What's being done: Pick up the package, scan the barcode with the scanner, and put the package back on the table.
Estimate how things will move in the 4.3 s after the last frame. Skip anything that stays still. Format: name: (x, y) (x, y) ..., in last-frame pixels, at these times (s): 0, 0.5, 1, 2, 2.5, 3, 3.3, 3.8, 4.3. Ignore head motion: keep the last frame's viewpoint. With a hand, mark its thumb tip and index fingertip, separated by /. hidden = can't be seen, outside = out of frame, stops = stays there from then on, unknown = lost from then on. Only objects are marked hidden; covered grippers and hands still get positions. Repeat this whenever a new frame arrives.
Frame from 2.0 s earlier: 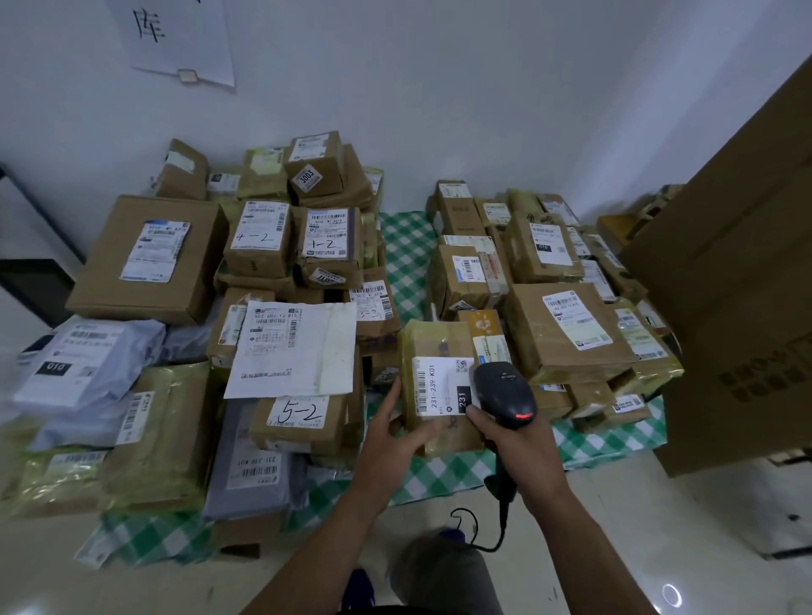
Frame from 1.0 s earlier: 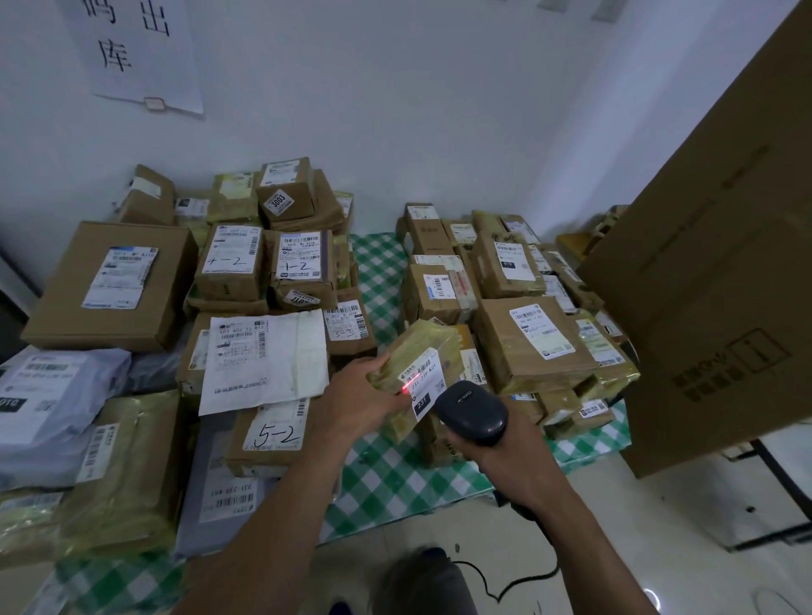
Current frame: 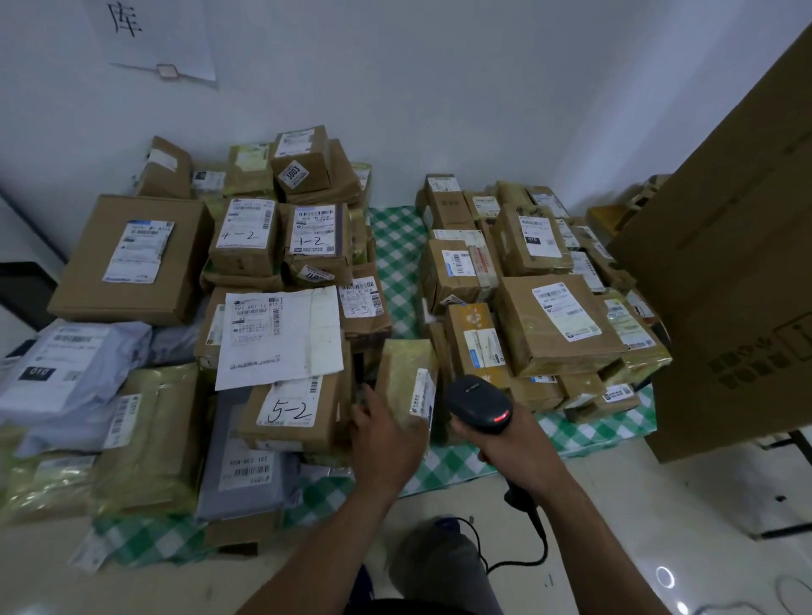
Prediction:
black barcode scanner: (478, 403) (485, 410) (482, 396) (474, 301) (500, 253) (512, 250) (490, 260) (483, 263) (496, 243)
flat yellow-taped package: (407, 384) (412, 386) (422, 391) (434, 384) stops
brown box marked 3-3: (364, 303) (364, 303) (364, 303) (395, 282) (458, 248) (466, 250) (431, 232) (425, 234) (430, 210)
left hand: (423, 418)/(363, 385) (444, 425)/(391, 399) (430, 416)/(408, 401) (420, 315)/(369, 288) (470, 298)/(415, 265) (449, 279)/(414, 252) (434, 266)/(384, 231) (427, 270)/(378, 233) (428, 245)/(382, 213)
right hand: (454, 426)/(463, 408) (464, 431)/(472, 421) (461, 414)/(470, 407) (458, 315)/(461, 303) (472, 268)/(489, 248) (487, 266)/(495, 250) (472, 273)/(474, 260) (467, 277)/(469, 269) (477, 253)/(478, 241)

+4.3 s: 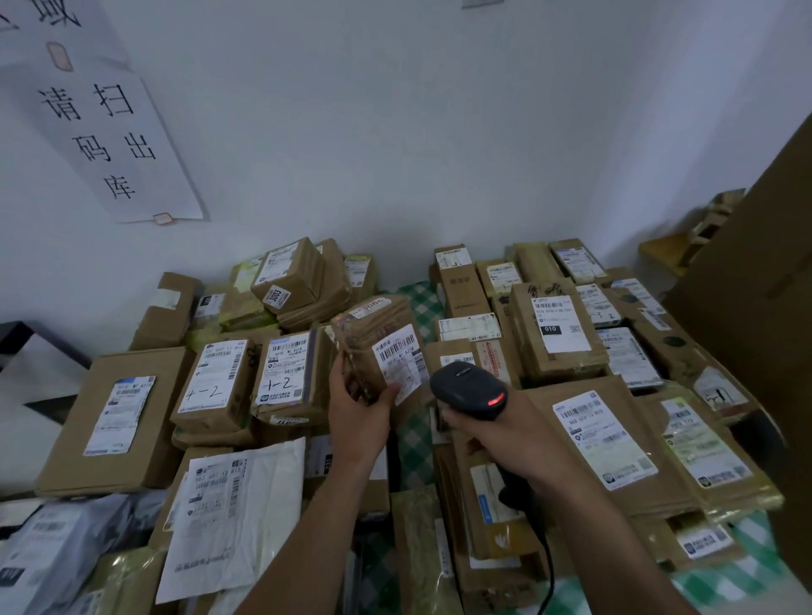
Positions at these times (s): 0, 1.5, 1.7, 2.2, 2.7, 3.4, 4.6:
black barcode scanner: (469, 391) (456, 276) (447, 254) (359, 216) (376, 222) (458, 233) (417, 274)
brown box marked 3-3: (384, 356) (417, 285) (413, 278) stops
small brown box with 3002 sticker: (288, 275) (288, 275) (288, 275) (292, 267) (307, 248) (394, 261) (361, 269)
left hand: (399, 384)/(346, 349) (422, 289)/(415, 278) (415, 276)/(413, 264) (305, 253)/(262, 243) (314, 253)/(256, 247) (398, 276)/(353, 276) (369, 288)/(316, 262)
right hand: (444, 411)/(449, 387) (439, 286)/(441, 282) (429, 266)/(429, 262) (335, 227)/(358, 220) (355, 234)/(364, 229) (412, 271)/(427, 247) (396, 292)/(402, 283)

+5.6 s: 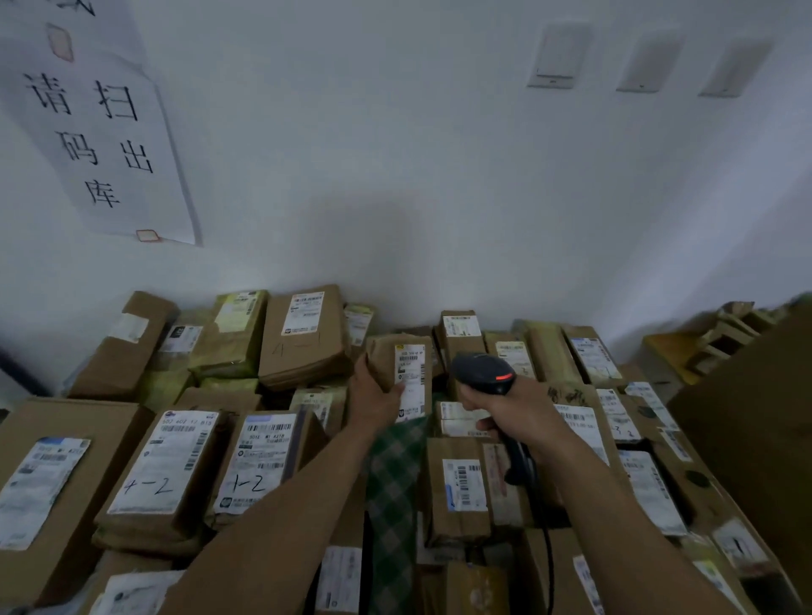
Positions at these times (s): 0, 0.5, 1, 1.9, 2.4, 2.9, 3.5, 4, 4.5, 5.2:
black barcode scanner: (483, 374) (476, 374) (476, 376) (439, 377) (425, 379) (453, 366) (559, 397) (587, 414) (517, 397) (515, 396)
small brown box with 3002 sticker: (401, 374) (416, 364) (431, 377) (416, 381) stops
brown box marked 4-1: (304, 335) (304, 335) (304, 335) (303, 329) (301, 328) (348, 300) (458, 381) (459, 405) (423, 376) (418, 376)
left hand: (403, 386)/(362, 350) (419, 386)/(379, 345) (425, 399)/(411, 361) (361, 337)/(324, 320) (350, 348)/(272, 346) (388, 354)/(313, 319) (505, 472)/(389, 389) (421, 417)/(377, 369) (420, 413)/(357, 359) (416, 409)/(354, 356)
right hand: (461, 384)/(464, 377) (457, 381)/(460, 378) (457, 384)/(460, 379) (419, 388)/(422, 383) (404, 392)/(408, 385) (430, 376)/(434, 366) (488, 420)/(520, 383) (545, 423)/(562, 392) (483, 409)/(485, 396) (480, 408)/(484, 406)

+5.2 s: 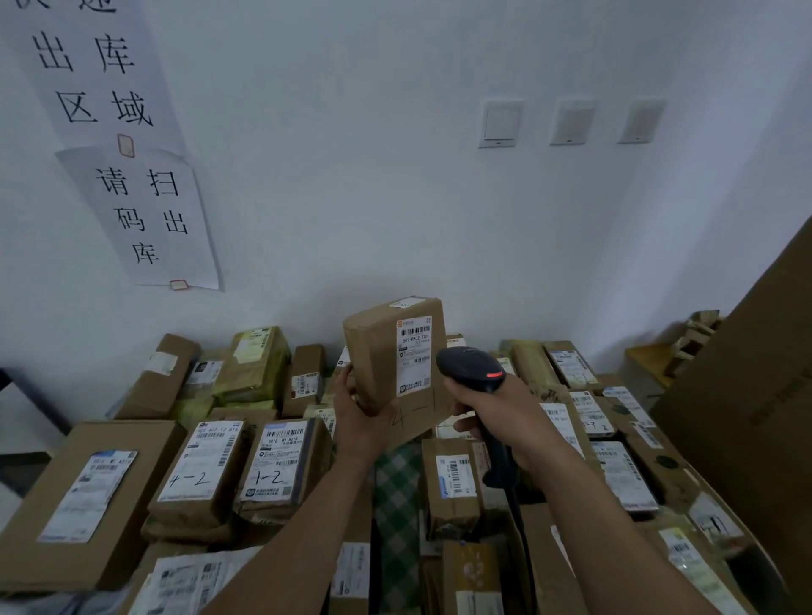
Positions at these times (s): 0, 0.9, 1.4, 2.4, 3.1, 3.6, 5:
black barcode scanner: (471, 370) (485, 363) (465, 369) (455, 361) (486, 403) (472, 407) (468, 470)
brown box marked 4-1: (401, 368) (451, 358) (458, 360) stops
long yellow-taped box: (353, 359) (353, 359) (352, 362) (403, 342) (426, 414) (393, 403) (406, 494)
left hand: (404, 400)/(352, 362) (435, 354)/(426, 356) (393, 369)/(366, 352) (415, 381)/(390, 355) (427, 427)/(410, 396) (413, 433)/(357, 381) (403, 500)/(394, 478)
right hand: (445, 380)/(449, 381) (465, 366)/(471, 361) (446, 376)/(449, 370) (430, 368)/(443, 357) (447, 442)/(457, 402) (444, 420)/(453, 399) (441, 484)/(448, 477)

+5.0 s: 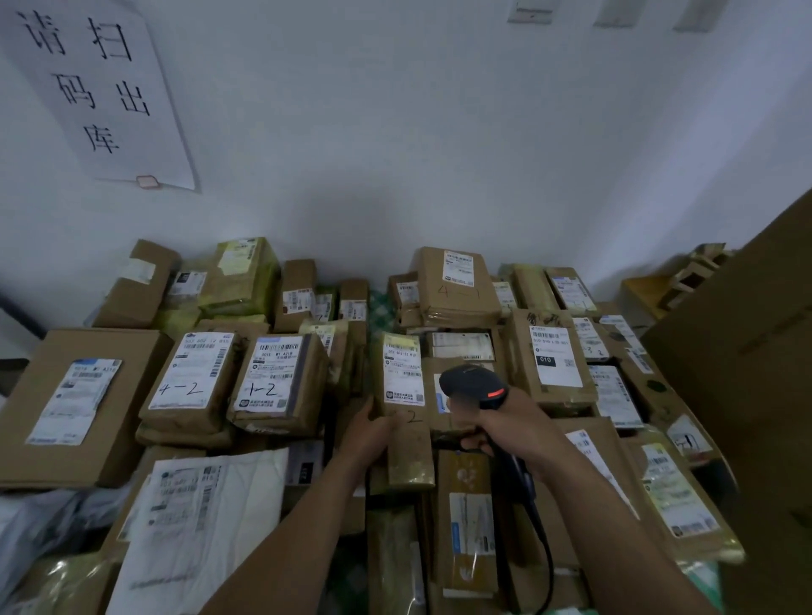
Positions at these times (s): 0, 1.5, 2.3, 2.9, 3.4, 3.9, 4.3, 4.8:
black barcode scanner: (475, 388) (455, 458) (489, 453) (491, 453) (469, 476) (459, 483) (459, 483) (470, 491)
long yellow-taped box: (405, 408) (396, 447) stops
long narrow brown box: (354, 476) (351, 443) (410, 437) (419, 435) (378, 409) (373, 415) (373, 417) (382, 482)
left hand: (402, 413)/(392, 393) (375, 488)/(349, 455) (400, 493)/(369, 449) (426, 498)/(406, 439) (372, 442)/(349, 400) (366, 444)/(346, 399) (366, 447)/(346, 402) (379, 512)/(363, 485)
right hand: (447, 400)/(452, 393) (433, 474)/(436, 460) (461, 465)/(478, 430) (458, 466)/(474, 435) (443, 506)/(456, 461) (433, 517)/(441, 461) (434, 517)/(443, 465) (443, 520)/(450, 490)

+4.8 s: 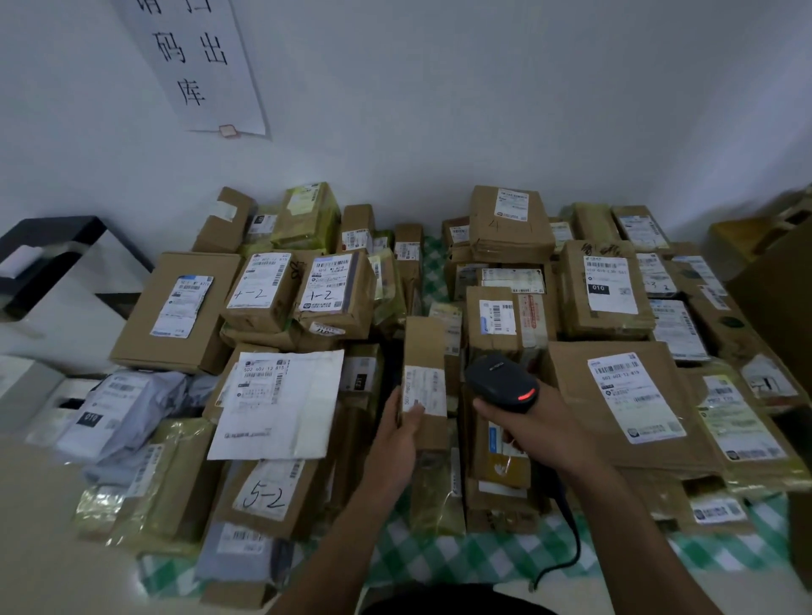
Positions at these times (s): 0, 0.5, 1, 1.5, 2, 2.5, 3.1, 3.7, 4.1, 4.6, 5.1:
black barcode scanner: (502, 383) (496, 408) (477, 344) (446, 309) (472, 291) (516, 295) (499, 294) (478, 305) (487, 299) (499, 291) (481, 288)
long narrow brown box: (425, 384) (450, 433) (456, 438) stops
brown box marked 1-2: (335, 292) (335, 292) (335, 292) (326, 278) (397, 286) (437, 308) (422, 282) (423, 283) (415, 283) (442, 320) (444, 324)
black plastic parcel: (390, 374) (390, 374) (375, 384) (370, 377) hidden hidden hidden hidden hidden hidden hidden
left hand: (419, 402)/(407, 383) (454, 442)/(434, 419) (410, 335)/(394, 314) (367, 297)/(322, 273) (429, 317)/(376, 275) (423, 315)/(403, 288) (430, 302)/(379, 259) (433, 302)/(379, 263) (421, 295)/(377, 259) (437, 318)/(437, 317) (453, 334)/(441, 324)
right hand: (475, 404)/(484, 383) (469, 428)/(481, 418) (457, 366)/(468, 337) (428, 330)/(443, 308) (440, 303)/(463, 276) (463, 322)/(495, 293) (472, 314)/(485, 294) (457, 322)/(466, 305) (467, 317)/(476, 305) (479, 304)/(490, 293) (463, 304)/(467, 289)

